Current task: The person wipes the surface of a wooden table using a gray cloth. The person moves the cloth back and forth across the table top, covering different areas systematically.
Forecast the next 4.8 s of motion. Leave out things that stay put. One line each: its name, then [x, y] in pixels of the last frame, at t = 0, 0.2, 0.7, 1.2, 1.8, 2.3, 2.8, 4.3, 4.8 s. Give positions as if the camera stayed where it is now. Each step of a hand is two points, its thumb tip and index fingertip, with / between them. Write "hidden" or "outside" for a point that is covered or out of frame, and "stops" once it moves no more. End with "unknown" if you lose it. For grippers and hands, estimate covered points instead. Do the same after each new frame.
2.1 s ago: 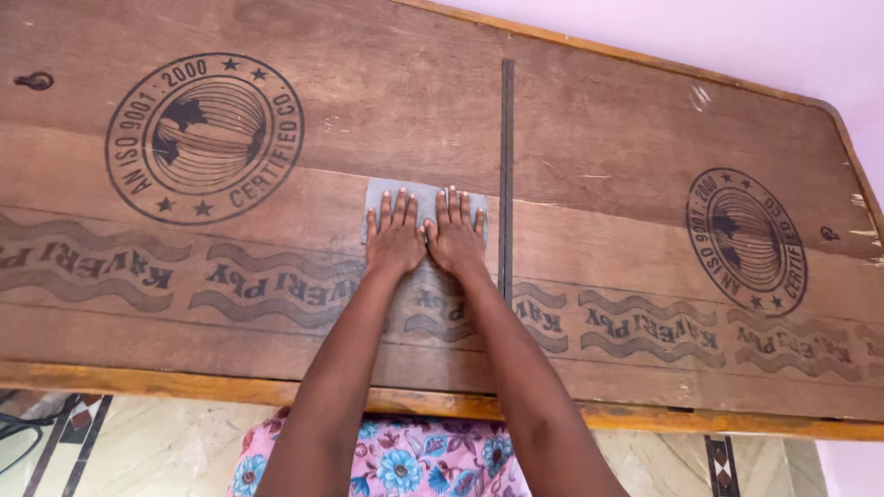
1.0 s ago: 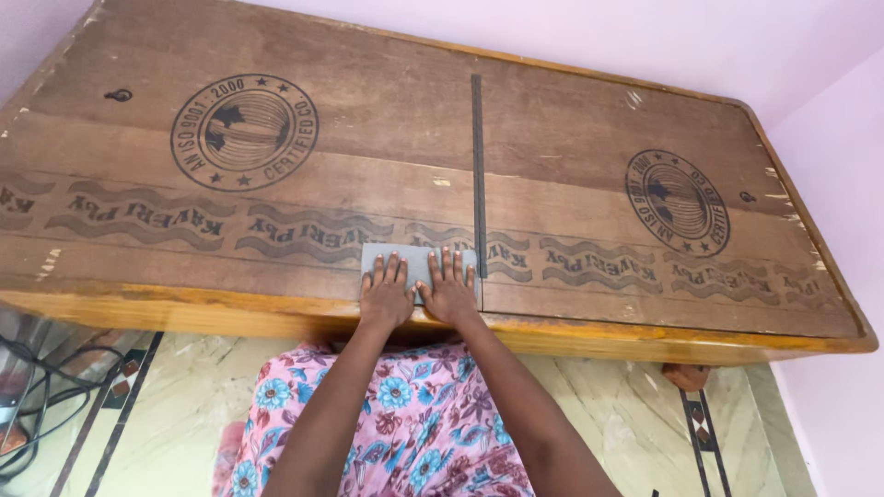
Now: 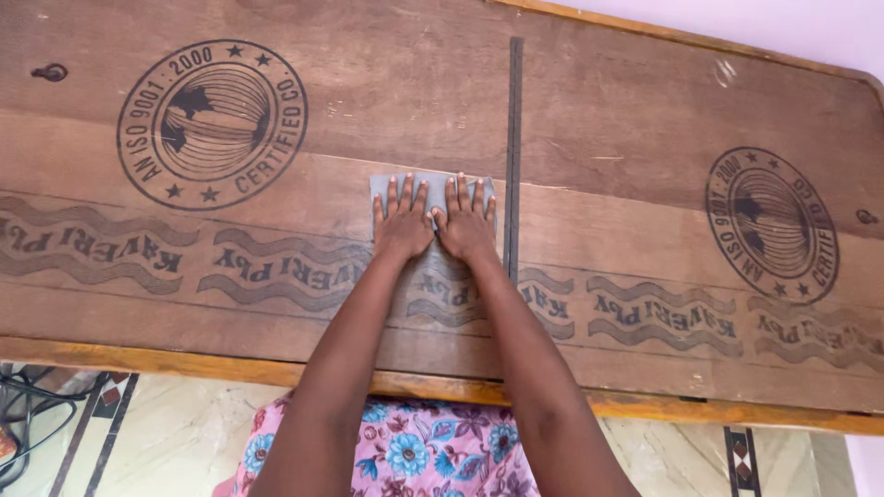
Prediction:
gray cloth: [432, 204] [439, 175] [427, 222] [417, 322] [415, 288] [415, 199] [410, 205] [403, 219] [402, 180]
left hand: [429, 213]/[422, 180] [436, 184]/[429, 153] [424, 233]/[419, 199] [414, 343]/[404, 299] [417, 311]/[401, 267] [419, 212]/[400, 178] [416, 220]/[396, 184] [398, 220]/[374, 186] [395, 179]/[372, 145]
right hand: [435, 210]/[452, 179] [441, 180]/[458, 152] [429, 232]/[449, 198] [417, 343]/[431, 300] [416, 307]/[428, 266] [418, 212]/[427, 177] [417, 217]/[422, 184] [406, 229]/[416, 191] [403, 185]/[413, 150]

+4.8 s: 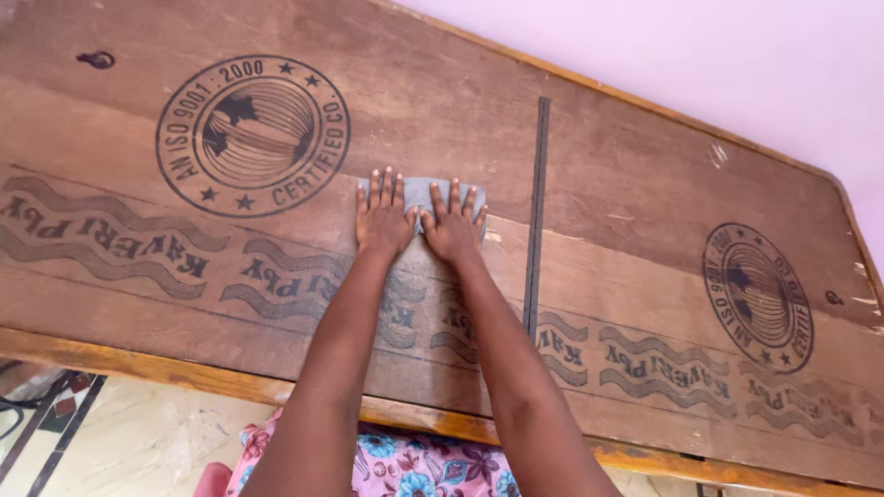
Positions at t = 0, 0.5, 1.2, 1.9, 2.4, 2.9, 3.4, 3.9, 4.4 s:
gray cloth: [421, 208] [410, 309] [365, 338] [351, 194] [352, 194] [360, 321] [315, 311] [302, 171] [302, 146]
left hand: [416, 207]/[397, 174] [405, 309]/[385, 268] [351, 344]/[334, 301] [354, 185]/[315, 150] [353, 191]/[320, 154] [362, 322]/[320, 279] [308, 317]/[267, 281] [300, 173]/[259, 141] [303, 147]/[265, 113]
right hand: [421, 214]/[434, 183] [414, 322]/[427, 284] [365, 355]/[382, 309] [351, 208]/[362, 173] [356, 212]/[368, 176] [365, 343]/[375, 295] [318, 337]/[328, 288] [310, 193]/[316, 157] [311, 169]/[321, 133]

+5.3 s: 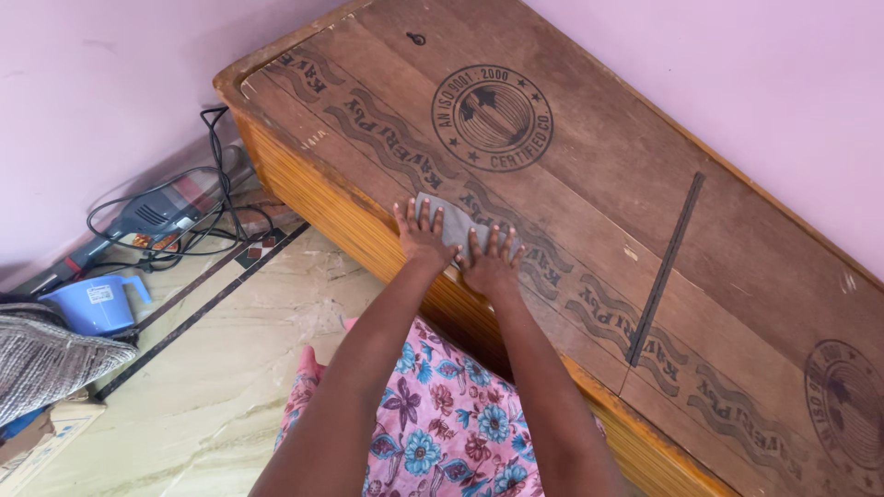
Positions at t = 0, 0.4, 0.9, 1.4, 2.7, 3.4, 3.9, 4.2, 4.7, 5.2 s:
gray cloth: [457, 229] [453, 189] [469, 142] [469, 189] [504, 191] [505, 216] [492, 286] [515, 330] [623, 397] [662, 327]
left hand: [458, 249]/[440, 207] [454, 192]/[432, 159] [468, 146]/[451, 117] [463, 193]/[451, 163] [500, 195]/[489, 168] [499, 217]/[493, 190] [488, 292]/[482, 258] [517, 341]/[505, 314] [612, 404]/[611, 365] [651, 333]/[649, 299]
right hand: [459, 257]/[474, 231] [451, 205]/[463, 183] [466, 156]/[478, 140] [463, 204]/[479, 182] [501, 203]/[516, 184] [501, 227]/[519, 207] [493, 304]/[506, 280] [525, 354]/[527, 333] [624, 389]/[644, 380] [657, 318]/[680, 310]

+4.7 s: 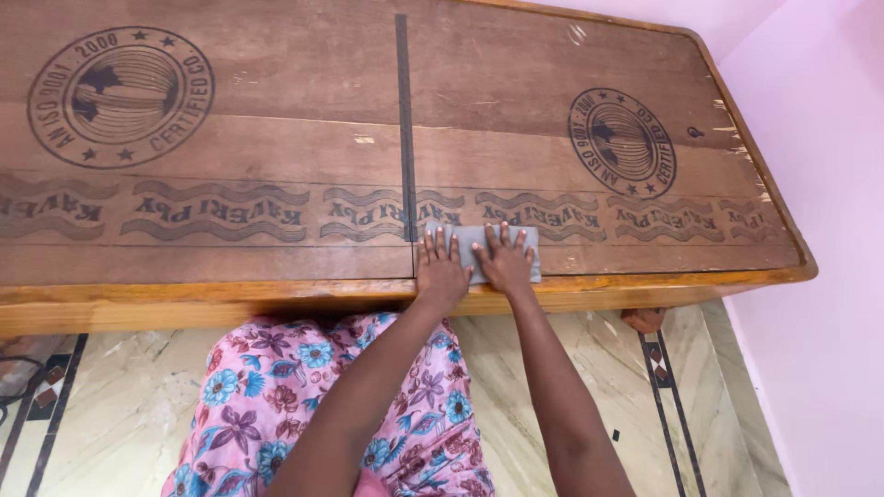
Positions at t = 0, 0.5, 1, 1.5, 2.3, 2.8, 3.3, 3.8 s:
gray cloth: [478, 254] [476, 168] [477, 141] [477, 217] [526, 216] [554, 153] [623, 223] [549, 277]
left hand: [471, 267]/[453, 234] [469, 180]/[451, 151] [471, 154]/[453, 127] [468, 238]/[453, 203] [493, 270]/[487, 234] [494, 260]/[488, 224] [502, 263]/[505, 240] outside
right hand: [473, 248]/[489, 225] [467, 164]/[484, 141] [467, 138]/[483, 115] [465, 217]/[482, 191] [520, 200]/[555, 190] [545, 140]/[570, 128] [621, 212]/[648, 203] [549, 276]/[575, 258]

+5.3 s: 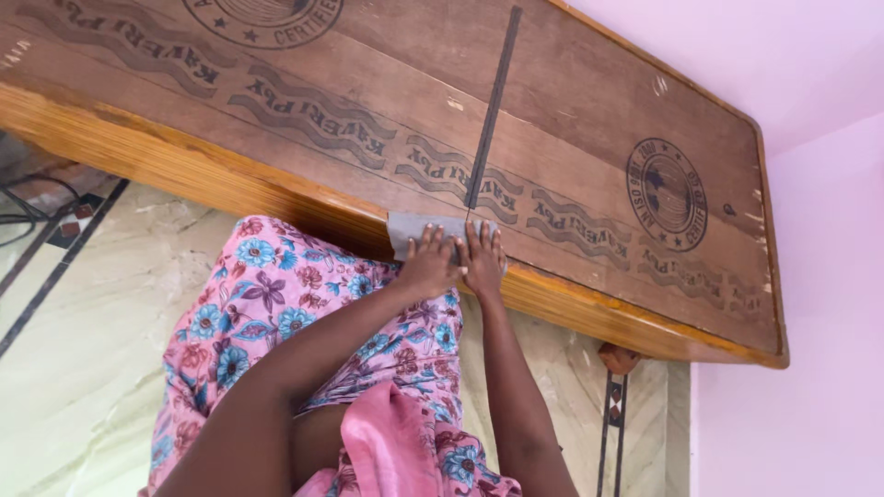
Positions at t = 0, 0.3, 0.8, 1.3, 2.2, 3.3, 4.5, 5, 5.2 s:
gray cloth: [442, 237] [507, 249] [465, 232] [344, 193] [519, 254] [332, 196] [327, 186] [360, 199] [440, 221]
left hand: [462, 271]/[453, 237] [512, 281]/[511, 251] [453, 268]/[461, 231] [332, 216]/[335, 183] [498, 296]/[513, 250] [306, 211]/[311, 182] [299, 196]/[298, 169] [336, 221]/[333, 186] [416, 251]/[420, 208]
right hand: [457, 243]/[469, 222] [522, 259]/[536, 242] [460, 250]/[479, 219] [337, 212]/[356, 172] [515, 285]/[532, 249] [344, 219]/[349, 193] [336, 218]/[348, 186] [374, 205]/[386, 191] [452, 229]/[465, 216]

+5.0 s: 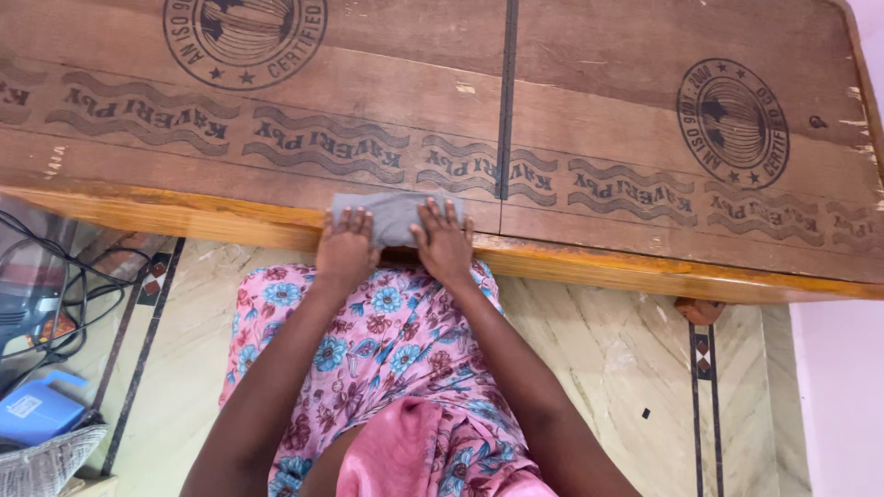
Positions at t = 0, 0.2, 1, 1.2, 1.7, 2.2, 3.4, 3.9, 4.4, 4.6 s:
gray cloth: [396, 220] [484, 226] [400, 214] [347, 217] [469, 238] [366, 196] [419, 214] [188, 181] outside [6, 166]
left hand: [377, 248]/[366, 211] [465, 263]/[460, 215] [392, 224]/[370, 200] [343, 221]/[318, 194] [500, 260]/[501, 231] [384, 208]/[372, 177] [452, 239]/[453, 208] [213, 183]/[180, 157] [16, 158]/outside [31, 153]/outside
right hand: [412, 225]/[421, 205] [499, 233]/[511, 213] [415, 227]/[430, 198] [374, 236]/[377, 209] [515, 202]/[532, 184] [527, 203]/[530, 198] [464, 205]/[474, 184] [394, 208]/[418, 170] [397, 221]/[419, 182] [394, 218]/[418, 181]

